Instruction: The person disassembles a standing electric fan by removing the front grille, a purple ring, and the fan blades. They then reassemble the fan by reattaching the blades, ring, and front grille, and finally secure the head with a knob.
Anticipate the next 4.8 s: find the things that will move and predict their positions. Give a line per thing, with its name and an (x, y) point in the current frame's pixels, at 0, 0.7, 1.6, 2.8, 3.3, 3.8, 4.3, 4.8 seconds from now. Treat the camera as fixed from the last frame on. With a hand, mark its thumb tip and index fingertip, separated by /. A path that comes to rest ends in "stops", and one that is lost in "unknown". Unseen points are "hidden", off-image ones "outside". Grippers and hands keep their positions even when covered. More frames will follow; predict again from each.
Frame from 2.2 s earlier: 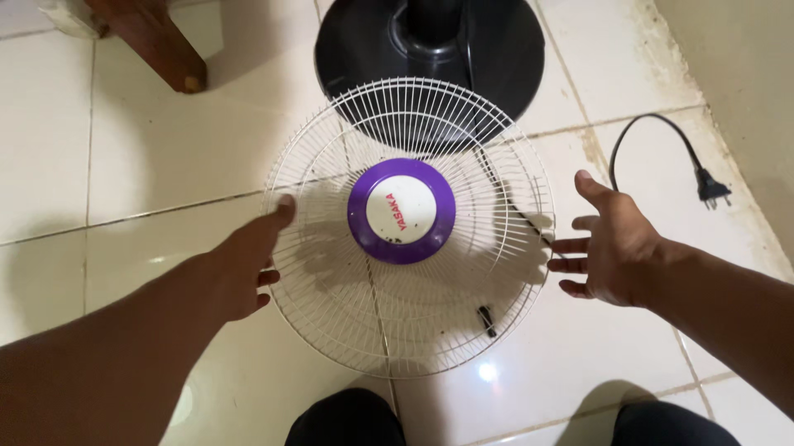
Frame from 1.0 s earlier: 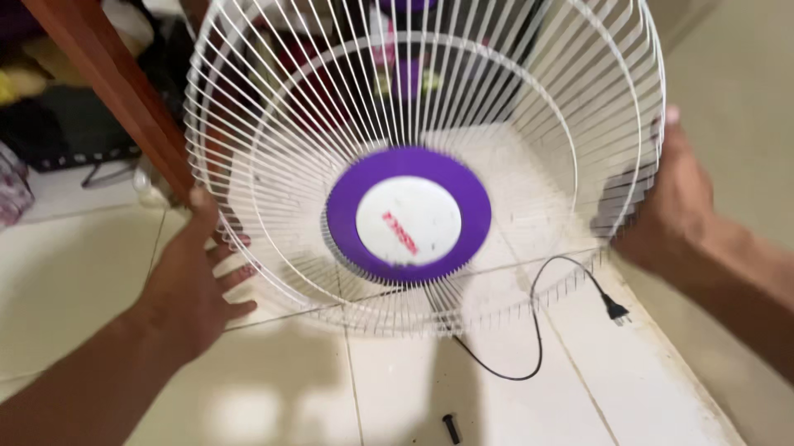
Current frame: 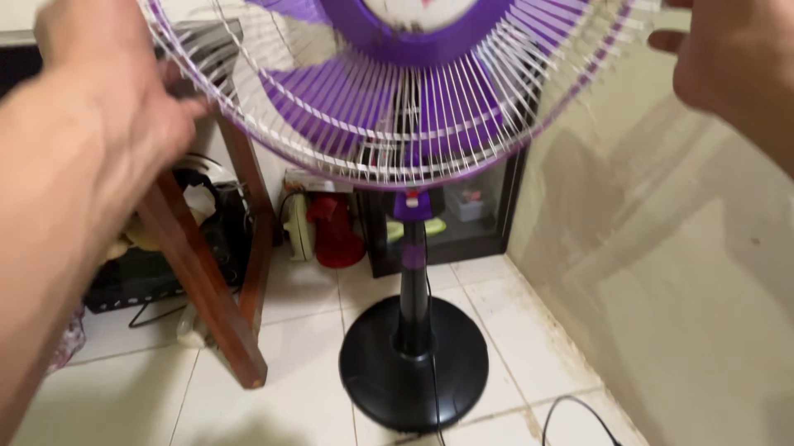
white wire front grille with purple hub: (407, 43) (422, 62) (398, 49) outside outside (542, 49) (508, 361) (504, 418)
purple plastic rim ring: (403, 185) (403, 185) (429, 186) (420, 181) (415, 182) (402, 191) (411, 236) (471, 316)
left hand: outside (170, 24)/(205, 63) (396, 203)/(390, 196) (370, 207)/(366, 201) (367, 204)/(366, 202) (308, 190)/(328, 193) (274, 260)/(282, 279) (450, 264)/(446, 296)
right hand: outside (665, 11)/(649, 30) outside outside outside (753, 36)/(662, 74) (615, 368)/(629, 397) (598, 431)/outside

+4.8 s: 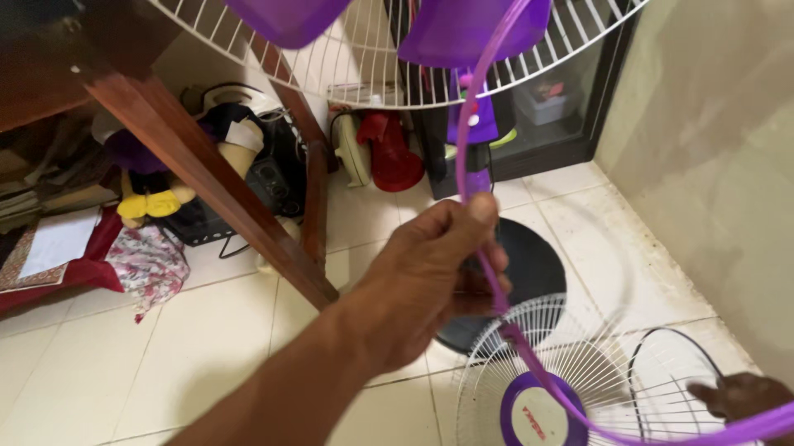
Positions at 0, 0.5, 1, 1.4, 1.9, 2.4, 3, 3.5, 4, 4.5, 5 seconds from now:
white wire front grille with purple hub: (571, 394) (582, 310) stops
purple plastic rim ring: (509, 325) (564, 285) (523, 224) (488, 223) (483, 201) (515, 213) (505, 192) (515, 221) (470, 281) (304, 292) (350, 3)
left hand: (489, 192)/(486, 237) (501, 167)/(518, 195) (493, 124)/(506, 140) (576, 121)/(552, 124) (536, 83)/(545, 102) (558, 82)/(545, 100) (563, 74)/(542, 88) (559, 107)/(534, 114) (430, 337)/(420, 331) (217, 314)/(226, 312) (197, 153)/(186, 118)
right hand: (690, 373)/(729, 404) (726, 363)/(753, 363) (599, 193)/(598, 170) (600, 142)/(601, 149) (611, 118)/(608, 113) (642, 121)/(635, 122) (644, 113)/(649, 114) (695, 206)/(674, 279) (663, 270)/(649, 241) (553, 287)/(536, 274) (687, 4)/(675, 11)

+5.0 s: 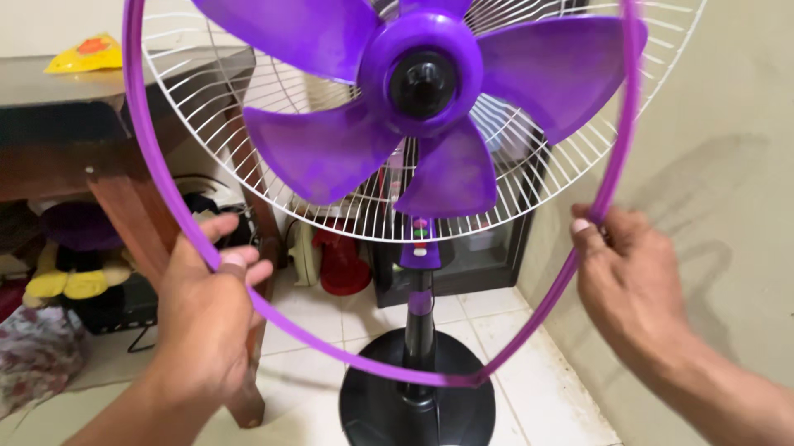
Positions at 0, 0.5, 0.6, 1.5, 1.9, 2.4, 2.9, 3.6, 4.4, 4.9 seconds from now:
white wire front grille with purple hub: (502, 421) (502, 421) (502, 421) (502, 421) (502, 421) (502, 421) (502, 421) outside (421, 32) (439, 14)
purple plastic rim ring: (382, 180) (440, 83) (430, 75) (433, 52) (422, 48) (437, 65) hidden hidden (435, 177) (435, 177)
left hand: (236, 260)/(229, 228) (169, 112)/(162, 101) (164, 88)/(160, 76) outside outside outside outside outside outside/(32, 0) outside
right hand: (588, 222)/(582, 220) (669, 139)/(662, 139) (667, 121)/(656, 124) (699, 29)/(676, 68) outside outside outside outside outside outside

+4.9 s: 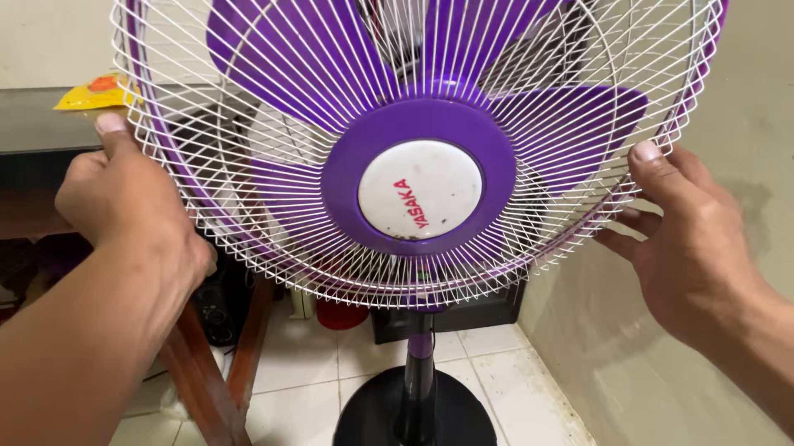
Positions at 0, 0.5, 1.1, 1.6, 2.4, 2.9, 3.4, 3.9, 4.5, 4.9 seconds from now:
white wire front grille with purple hub: (419, 167) (437, 167) (433, 154) (419, 156) (405, 168) (419, 154) (415, 154) (420, 152) (425, 97) (415, 75)
purple plastic rim ring: (419, 287) (419, 287) (419, 287) (419, 287) (419, 287) (419, 287) (419, 287) (419, 287) (414, 46) (407, 43)
left hand: (96, 117)/(146, 149) (93, 82)/(139, 132) (110, 96)/(171, 101) (117, 111)/(170, 123) (143, 148)/(179, 125) (118, 107)/(146, 92) (121, 105)/(139, 81) outside/(153, 22) outside outside
right hand: (647, 153)/(625, 149) (668, 155)/(653, 146) (639, 144)/(628, 137) (618, 151)/(624, 135) (651, 138)/(641, 121) (655, 126)/(661, 115) (663, 134)/(666, 115) (666, 124)/(664, 68) outside outside

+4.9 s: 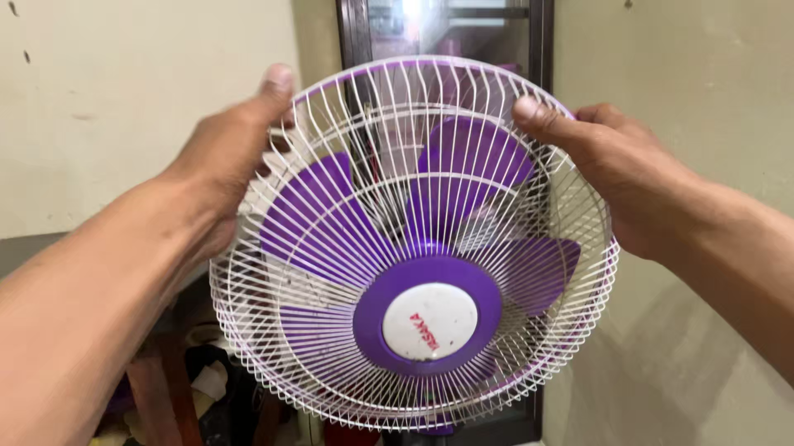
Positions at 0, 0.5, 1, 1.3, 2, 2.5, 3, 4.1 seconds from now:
white wire front grille with purple hub: (422, 273) (429, 277) (426, 277) (426, 278) (429, 280) (426, 280) (422, 277) (413, 113)
left hand: (288, 94)/(297, 135) (348, 112)/(331, 125) (327, 117)/(321, 116) (320, 114)/(310, 118) (327, 123)/(324, 115) (286, 123)/(299, 179) (269, 124)/(288, 152) (309, 418)/(302, 436)
right hand: (523, 116)/(569, 132) (540, 139)/(573, 152) (554, 140)/(570, 144) (561, 140)/(576, 140) (564, 147)/(577, 143) (596, 183)/(591, 202) (603, 194)/(606, 208) (594, 412)/(587, 412)

